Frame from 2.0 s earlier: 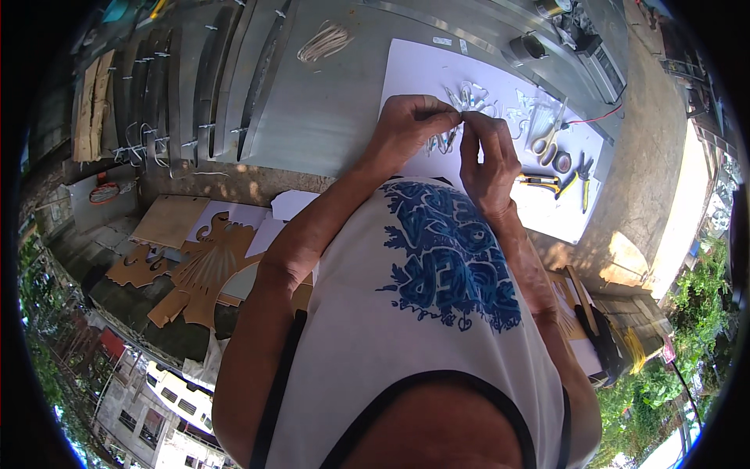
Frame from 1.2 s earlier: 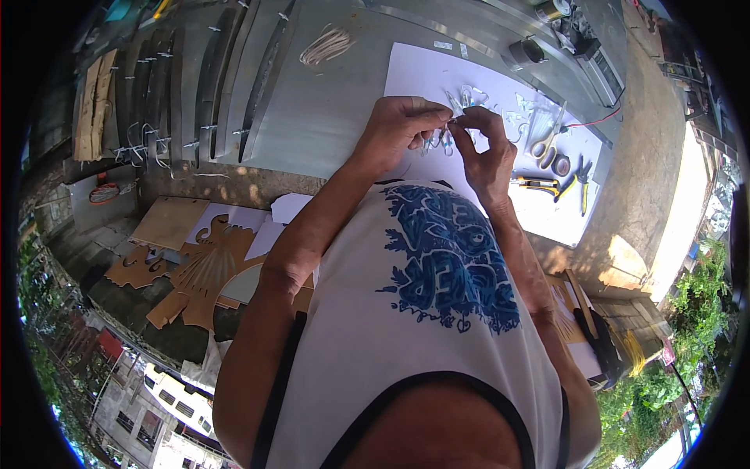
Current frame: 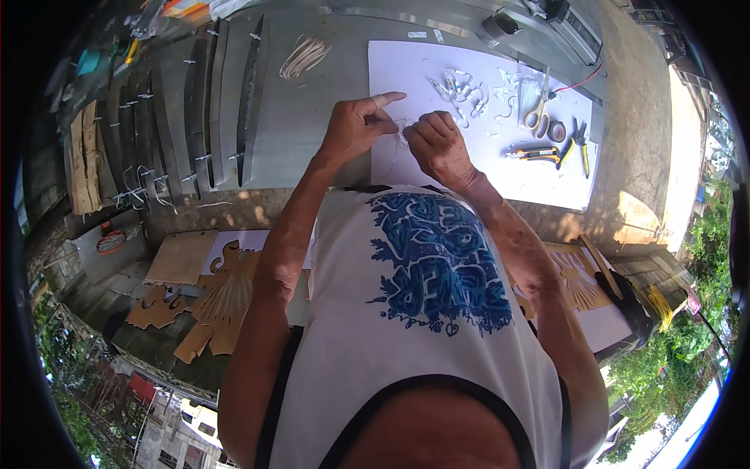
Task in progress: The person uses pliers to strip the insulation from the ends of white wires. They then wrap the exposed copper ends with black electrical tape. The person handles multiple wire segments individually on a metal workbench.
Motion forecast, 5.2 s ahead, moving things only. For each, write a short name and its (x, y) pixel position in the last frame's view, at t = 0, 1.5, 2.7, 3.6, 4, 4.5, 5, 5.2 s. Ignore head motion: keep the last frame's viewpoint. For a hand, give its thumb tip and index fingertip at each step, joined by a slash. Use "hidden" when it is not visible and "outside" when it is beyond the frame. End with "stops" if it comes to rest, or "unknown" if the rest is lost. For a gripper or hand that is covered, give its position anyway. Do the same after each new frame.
black electrical tape roll: (557, 131) (533, 129) (505, 133) (481, 172) (507, 176) (495, 204) stops
cream-handled scissors: (540, 110) (540, 110) (540, 110) (540, 110) (540, 110) (540, 110) (540, 101) (527, 97)
white wire with LED modules: (398, 141) (408, 126) stops
left hand: (393, 128)/(403, 97) (515, 141)/(515, 128) (493, 149)/(494, 132) (483, 173)/(465, 156) (499, 189)/(498, 164) (499, 194)/(497, 149) (498, 198)/(510, 145) (494, 195)/(507, 136)
right hand: (417, 141)/(411, 134) (535, 146)/(527, 131) (512, 137)/(510, 132) (519, 160)/(515, 159) (530, 142)/(521, 141) (525, 142)/(514, 142) (525, 123)/(521, 126) (518, 114)/(528, 119)

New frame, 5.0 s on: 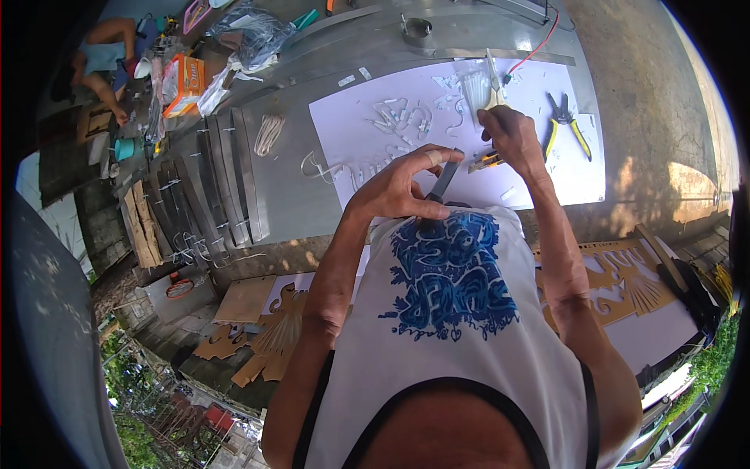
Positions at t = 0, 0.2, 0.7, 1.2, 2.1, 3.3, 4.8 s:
black electrical tape roll: (429, 224) (426, 221) (406, 211) (415, 216) (422, 216) hidden hidden
cream-handled scissors: (496, 93) (497, 92) (514, 143) (510, 200) (499, 192) (519, 147) (519, 147)
short piece of black tape: hidden hidden hidden hidden hidden (438, 146) (392, 154)
left hand: (447, 217)/(460, 155) (440, 215)/(451, 148) (425, 205)/(421, 110) (438, 217)/(451, 112) (445, 216)/(457, 115) (439, 180)/(425, 121) (342, 170)/(345, 160)
right hand: (482, 123)/(485, 128) (490, 115)/(506, 116) (519, 174)/(509, 156) (531, 226)/(517, 211) (520, 216)/(509, 202) (450, 159)/(450, 139) (399, 155)/(400, 155)

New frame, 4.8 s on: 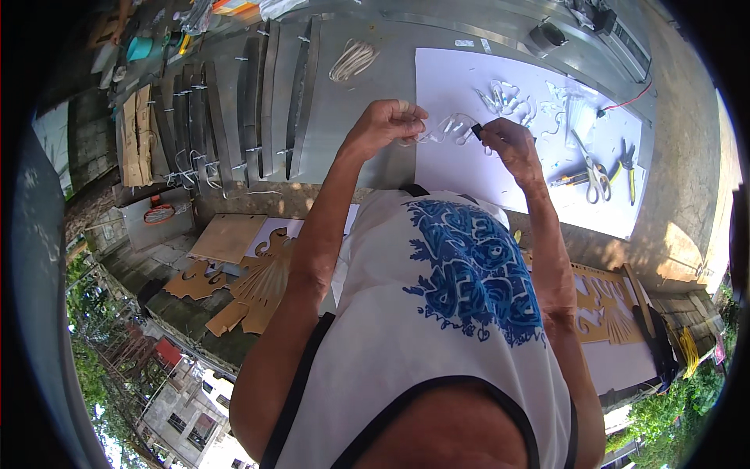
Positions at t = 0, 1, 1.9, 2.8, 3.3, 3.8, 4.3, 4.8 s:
white wire with LED modules: (449, 129) (455, 133) (473, 133) (472, 134) (466, 134) (465, 137) stops
short piece of black tape: (477, 131) (470, 152) (472, 155) (472, 162) (473, 161) (465, 166) stops
left hand: (421, 127)/(424, 119) (450, 151)/(449, 144) (463, 156)/(464, 158) (466, 151)/(465, 151) (462, 168)/(462, 163) (453, 160)/(451, 153) stops
right hand: (485, 135)/(483, 134) (479, 155)/(475, 149) (479, 162)/(476, 154) (477, 169)/(473, 169) (478, 165)/(474, 166) (474, 171)/(470, 172) (476, 163)/(466, 164) (472, 163)/(465, 160)

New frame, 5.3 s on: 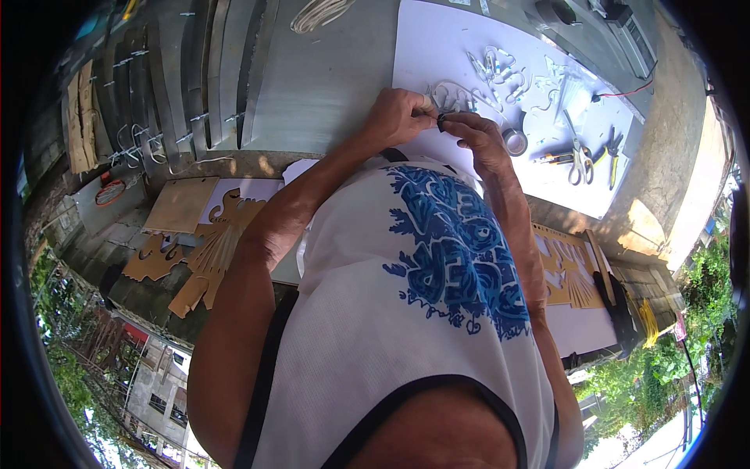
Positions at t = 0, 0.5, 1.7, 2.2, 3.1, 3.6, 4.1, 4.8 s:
white wire with LED modules: (445, 100) (446, 98) (452, 99) (446, 97) (447, 120) (449, 130) (445, 131) (438, 132)
left hand: (433, 121)/(432, 115) (440, 116)/(437, 101) (438, 110)/(437, 104) (435, 110)/(431, 104) (433, 115)/(433, 105) (427, 115)/(425, 111) (426, 115)/(418, 111) (428, 120)/(430, 111)
right hand: (450, 125)/(442, 122) (454, 116)/(446, 114) (457, 112)/(454, 96) (451, 117)/(447, 106) (458, 106)/(447, 111) (443, 107)/(440, 119) (440, 113)/(437, 120) (442, 122)/(440, 120)

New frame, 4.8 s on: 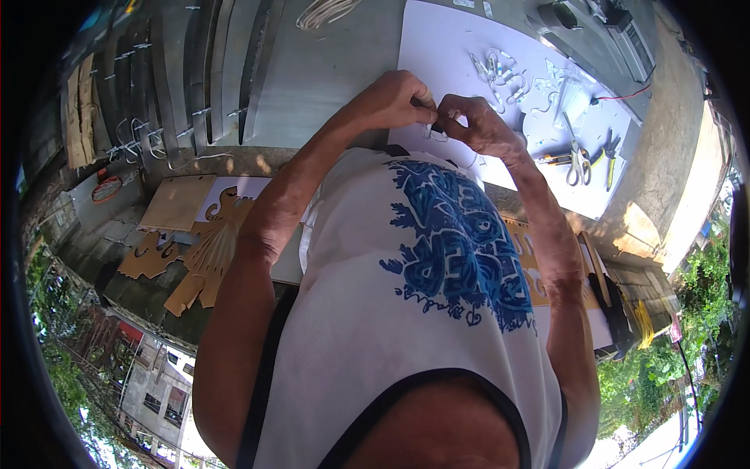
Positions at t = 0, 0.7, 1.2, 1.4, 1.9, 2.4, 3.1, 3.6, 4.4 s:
white wire with LED modules: (437, 131) (434, 126) (441, 123) (439, 122) (449, 127) (447, 125) (447, 124) (455, 135) (447, 132)
short piece of black tape: (437, 124) (438, 112) (444, 109) (448, 107) (456, 109) (452, 105) (449, 116) stops
left hand: (428, 120)/(430, 110) (429, 104)/(430, 103) (435, 109)/(436, 105) (436, 113)/(437, 107) (446, 117)/(444, 111) (447, 110)/(445, 110) (444, 119)/(444, 108) (444, 121)/(448, 114) (440, 121)/(443, 117)
right hand: (441, 122)/(440, 120) (445, 119)/(445, 101) (452, 114)/(447, 106) (452, 113)/(448, 112) (457, 117)/(460, 122) (458, 118)/(459, 109) (459, 124)/(457, 115) (460, 127)/(462, 118) (466, 124)/(458, 113)

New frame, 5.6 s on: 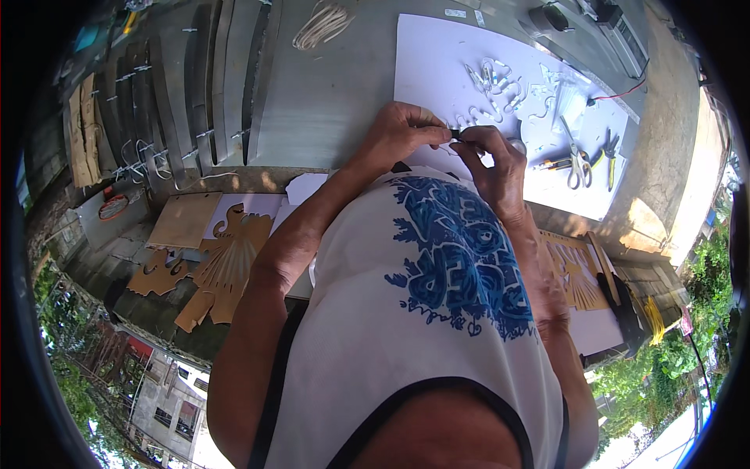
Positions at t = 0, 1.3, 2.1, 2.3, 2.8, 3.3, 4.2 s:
short piece of black tape: (455, 134) (454, 136) (451, 137) (454, 135) (457, 134) (455, 139) (444, 111)
left hand: (448, 136)/(447, 136) (447, 140)/(450, 129) (441, 134)/(445, 137) (446, 138)/(450, 134) (448, 142)/(454, 133) (451, 144)/(451, 135) (435, 113)/(437, 103)
right hand: (459, 146)/(465, 134) (461, 141)/(463, 133) (468, 143)/(461, 132) (471, 143)/(464, 133) (465, 140)/(464, 134) (460, 146)/(460, 140) (471, 134)/(476, 118)

